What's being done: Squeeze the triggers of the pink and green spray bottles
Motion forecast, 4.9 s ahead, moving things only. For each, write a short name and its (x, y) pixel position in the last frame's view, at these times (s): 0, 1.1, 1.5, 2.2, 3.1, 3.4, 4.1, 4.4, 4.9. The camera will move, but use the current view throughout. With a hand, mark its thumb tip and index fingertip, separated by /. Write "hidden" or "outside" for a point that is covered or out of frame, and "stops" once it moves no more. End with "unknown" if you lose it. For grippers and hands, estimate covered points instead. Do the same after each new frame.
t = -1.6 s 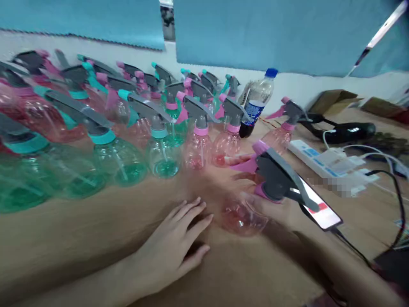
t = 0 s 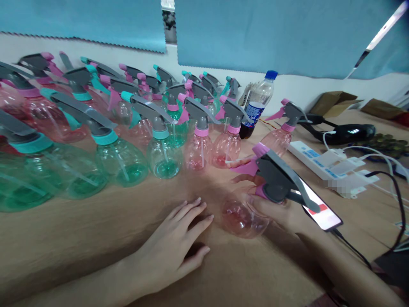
pink spray bottle: (253, 205) (251, 202) (254, 198) (258, 192) (259, 139) (256, 138) stops
pink spray bottle: (279, 139) (279, 139) (279, 139) (279, 139) (279, 139) (279, 139) (273, 139) (272, 139) (289, 161)
left hand: (205, 246)/(215, 220) (205, 247)/(215, 220) (207, 244)/(214, 219) (231, 215)/(225, 191) (235, 194)/(238, 181) (235, 194)/(238, 181) (238, 193)/(243, 181) (241, 195)/(247, 184) (254, 195)/(256, 170)
right hand: (243, 194)/(236, 187) (238, 190)/(229, 181) unknown

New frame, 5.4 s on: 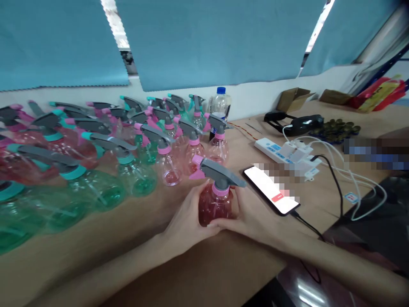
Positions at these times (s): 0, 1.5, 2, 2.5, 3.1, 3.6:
pink spray bottle: (216, 201) hidden (189, 206) (191, 205) (210, 202) (213, 202)
left hand: (218, 224)/(209, 183) (167, 249)/(165, 219) stops

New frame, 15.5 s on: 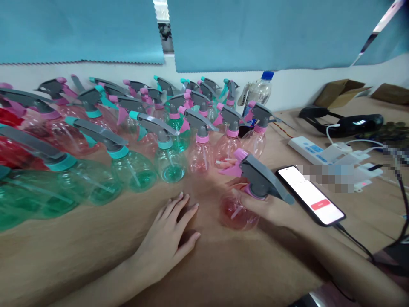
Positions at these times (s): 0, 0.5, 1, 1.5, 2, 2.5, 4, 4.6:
pink spray bottle: (243, 203) (244, 203) (250, 203) (249, 201) (305, 167) (286, 133) (276, 140) (276, 140)
left hand: (196, 232)/(197, 208) (196, 231)/(198, 207) (197, 230)/(197, 207) (205, 229)/(206, 208) (234, 220)/(237, 202) (256, 205)/(260, 190) (192, 212)/(198, 199) (118, 204)/(116, 184)
right hand: (235, 192)/(229, 170) (230, 192)/(227, 168) (230, 212)/(235, 172) (232, 222)/(254, 190) (293, 184)/(302, 159) (278, 143)/(283, 125) (218, 176)/(218, 173) (152, 201)/(152, 201)

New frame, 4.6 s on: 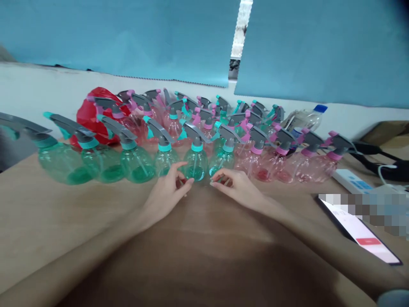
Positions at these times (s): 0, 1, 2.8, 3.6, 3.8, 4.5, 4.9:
green spray bottle: (195, 160) (195, 160) (291, 217) hidden hidden (289, 209) (287, 210)
left hand: (192, 179)/(188, 166) (205, 167)/(186, 154) (247, 222)/(250, 208) (239, 220)/(238, 203) stops
right hand: (214, 184)/(213, 184) (219, 198)/(220, 194) (293, 205)/(289, 186) unknown

